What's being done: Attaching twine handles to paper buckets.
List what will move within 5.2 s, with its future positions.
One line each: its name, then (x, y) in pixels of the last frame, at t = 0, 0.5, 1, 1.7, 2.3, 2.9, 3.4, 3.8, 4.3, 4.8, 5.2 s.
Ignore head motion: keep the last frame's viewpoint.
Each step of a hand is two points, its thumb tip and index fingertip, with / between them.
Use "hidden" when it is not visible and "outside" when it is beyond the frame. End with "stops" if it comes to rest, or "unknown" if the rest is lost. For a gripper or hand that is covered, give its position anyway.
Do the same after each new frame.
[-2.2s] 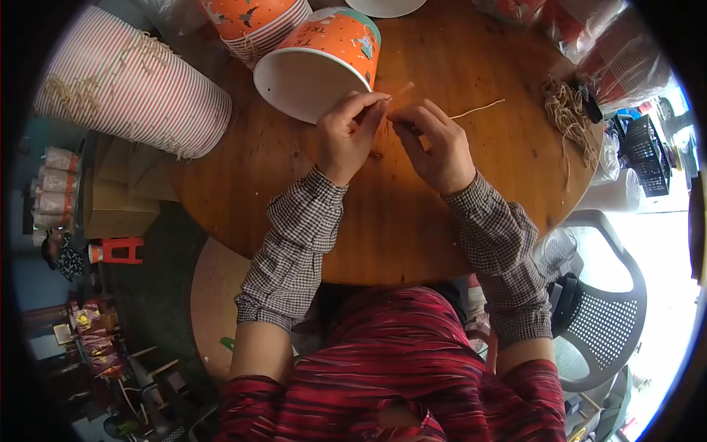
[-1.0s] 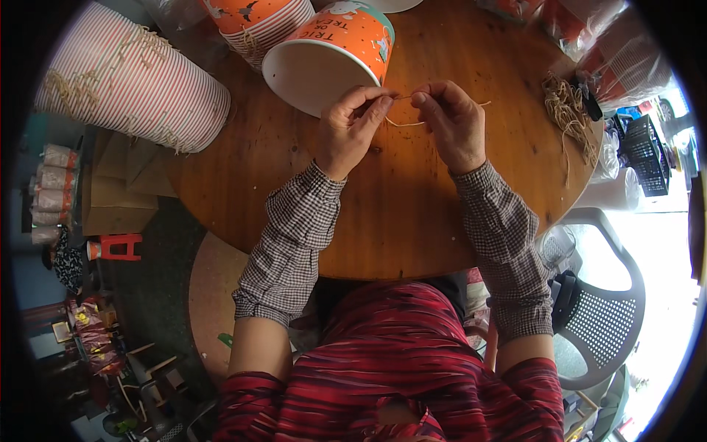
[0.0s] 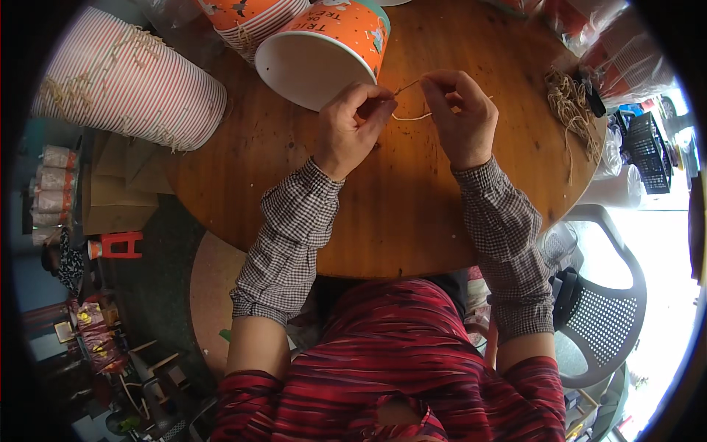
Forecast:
piece of tan twine: (411, 118) (393, 118) (404, 118) (398, 121) (462, 103) (396, 121) (395, 121) (397, 123) (393, 123) (393, 120) (385, 112)
left hand: (395, 103)/(389, 97) (371, 82)/(383, 92) (396, 109)/(398, 102) (388, 101)/(390, 102) (380, 94)/(386, 96) (386, 97)/(386, 96) (386, 98)/(386, 96) (388, 105)/(390, 96) (384, 106)/(387, 99) stops
right hand: (426, 83)/(430, 80) (402, 111)/(404, 107) (407, 104)/(406, 96) (402, 107)/(405, 101) (397, 115)/(399, 108) (401, 106)/(406, 102) (400, 110)/(402, 105) (402, 108)/(404, 102) (398, 111)/(400, 103) (404, 106)/(403, 101) (398, 106)/(398, 98)

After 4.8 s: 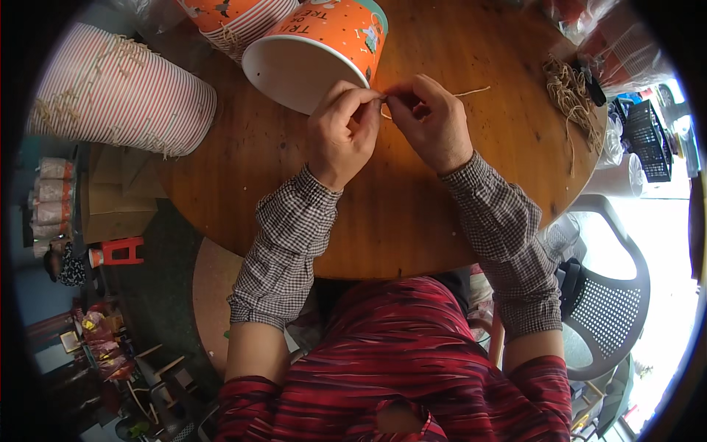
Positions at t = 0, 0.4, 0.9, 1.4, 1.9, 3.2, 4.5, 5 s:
orange Halloween paper bucket: (315, 53) (314, 51) (316, 50) (313, 49) (320, 50) (314, 43) (311, 37) (307, 37)
piece of tan twine: (387, 116) (378, 108) (384, 112) (385, 117) (379, 114) (391, 109) (389, 83) (382, 94)
left hand: (379, 100)/(382, 94) (374, 98)/(376, 92) (378, 97)/(376, 93) (367, 94)/(368, 93) (369, 96)/(380, 95) (368, 87)/(371, 81) (380, 88)/(400, 94) (371, 76)/(380, 74)
right hand: (397, 100)/(397, 95) (392, 101)/(391, 93) (392, 101)/(395, 95) (387, 101)/(387, 96) (383, 94)/(379, 94) (390, 79)/(387, 78) (405, 81)/(406, 87) (395, 112)/(397, 111)

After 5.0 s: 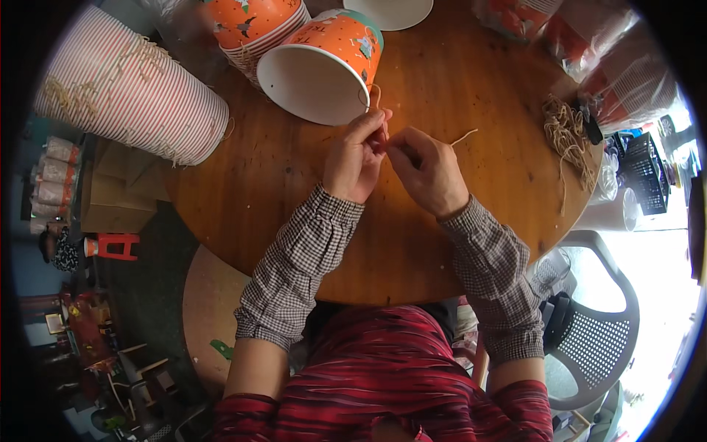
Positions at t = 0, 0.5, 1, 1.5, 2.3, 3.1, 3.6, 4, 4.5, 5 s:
orange Halloween paper bucket: (321, 67) (338, 64) (407, 66) (366, 115) (323, 127) (330, 125) (330, 125) (330, 125) (335, 122) (338, 132)
piece of tan twine: (386, 130) (378, 161) (367, 135) (361, 193) (381, 111) (396, 123) (394, 133) (395, 139) (403, 121) (396, 99)
left hand: (377, 112)/(386, 111) (369, 104)/(377, 104) (342, 93)/(347, 92) (300, 150)/(309, 155) (424, 225)/(410, 156) (397, 215)/(403, 207) (387, 214)/(388, 238) (398, 222)/(391, 221) (384, 187)/(378, 153) (349, 170)/(352, 137)
right hand: (396, 148)/(398, 148) (398, 209)/(396, 209) (401, 207)/(397, 207) (514, 257)/(485, 255) (460, 118)/(439, 135) (410, 225)/(402, 206) (418, 220)/(415, 223) (412, 236)/(413, 230) (477, 141)/(476, 147) (404, 174)/(404, 167)

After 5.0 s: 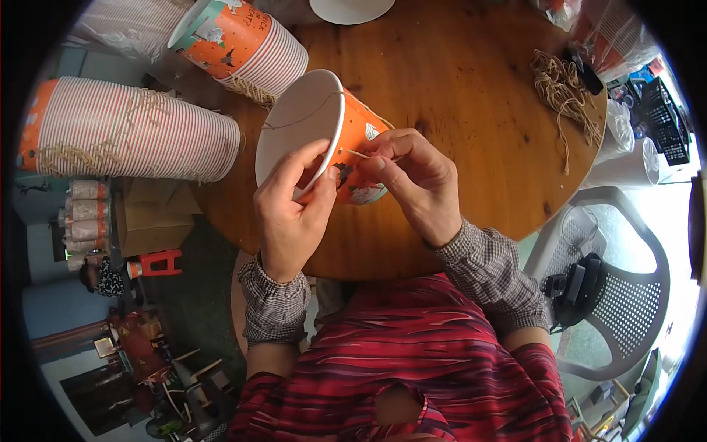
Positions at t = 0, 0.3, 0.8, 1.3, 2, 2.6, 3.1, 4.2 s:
orange Halloween paper bucket: (320, 137) (323, 136) (327, 135) (332, 124) (342, 123) (365, 131) (354, 115) (363, 112)
piece of tan twine: (356, 101) (360, 103) (387, 101) (393, 133) (351, 125) (381, 121) (343, 101) (353, 110)
right hand: (376, 164)/(376, 158) (373, 167)/(377, 163) (389, 184)/(390, 168) (375, 182)/(369, 168) (386, 175)/(370, 154) (375, 187)/(370, 174) (367, 142)/(358, 130) (382, 158)/(385, 147)

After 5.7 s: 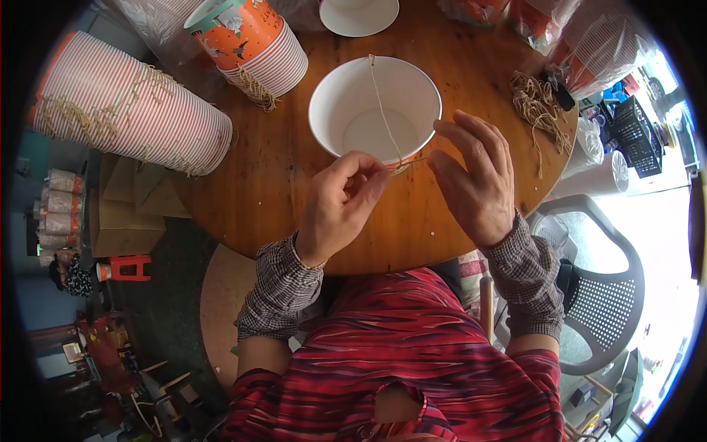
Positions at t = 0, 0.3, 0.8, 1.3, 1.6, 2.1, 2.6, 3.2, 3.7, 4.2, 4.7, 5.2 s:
piece of tan twine: (384, 119) (388, 120) (388, 112) (386, 112) (392, 112) (397, 113) (397, 113) (395, 112) (393, 110) (398, 111) (401, 111) (405, 108)
left hand: (386, 178)/(382, 174) (386, 160)/(395, 164) (387, 165)/(398, 164) (371, 158)/(382, 155) (368, 158)/(378, 155) (369, 157)/(369, 149) (372, 159)/(378, 153) (369, 153)/(380, 158) (361, 141)/(375, 144) (371, 159)/(374, 157) (371, 158)/(374, 158) (374, 166)/(377, 168)
right hand: (445, 172)/(445, 157) (424, 192)/(418, 179) (411, 170)/(407, 155) (398, 164)/(393, 152) (394, 167)/(395, 157) (391, 169)/(399, 163) (392, 168)/(400, 160) (391, 162)/(394, 154) (386, 165)/(390, 145) (394, 156)/(394, 151) (397, 150)/(396, 148) (397, 142)/(403, 144)

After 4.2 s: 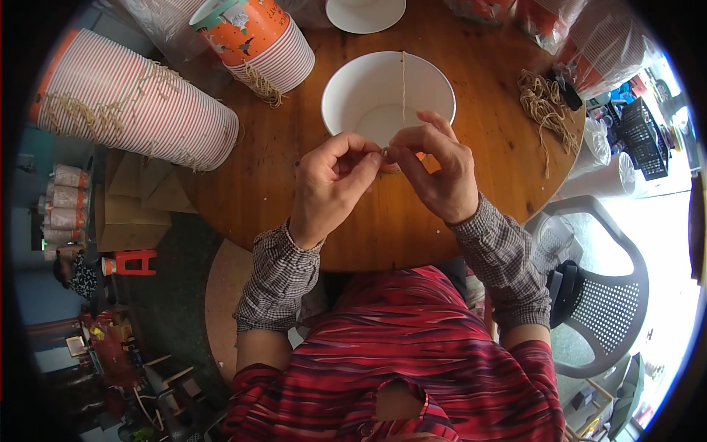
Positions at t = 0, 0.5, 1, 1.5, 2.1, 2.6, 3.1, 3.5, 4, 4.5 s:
orange Halloween paper bucket: (388, 108) (387, 110) (390, 111) (395, 109) (402, 114) (400, 106) (397, 95) (407, 98) (357, 76) (350, 92)
piece of tan twine: (403, 108) (406, 108) (410, 105) (414, 106) (423, 108) (444, 120) (427, 144) (434, 152) (415, 109) (408, 126)
left hand: (376, 156)/(379, 154) (376, 155)/(379, 155) (379, 163)/(382, 166) (375, 148)/(373, 131) (386, 155)/(381, 151) (391, 159)/(392, 156) (393, 142)/(397, 126) (362, 137)/(374, 118) (377, 129)/(379, 120) (374, 140)/(377, 130)
right hand: (399, 153)/(399, 148) (402, 147)/(402, 145) (402, 139)/(409, 141) (397, 143)/(405, 139) (410, 148)/(412, 144) (487, 94)/(482, 99) (452, 161)/(446, 140) (462, 155)/(457, 142) (477, 134)/(473, 122) (417, 132)/(416, 128)

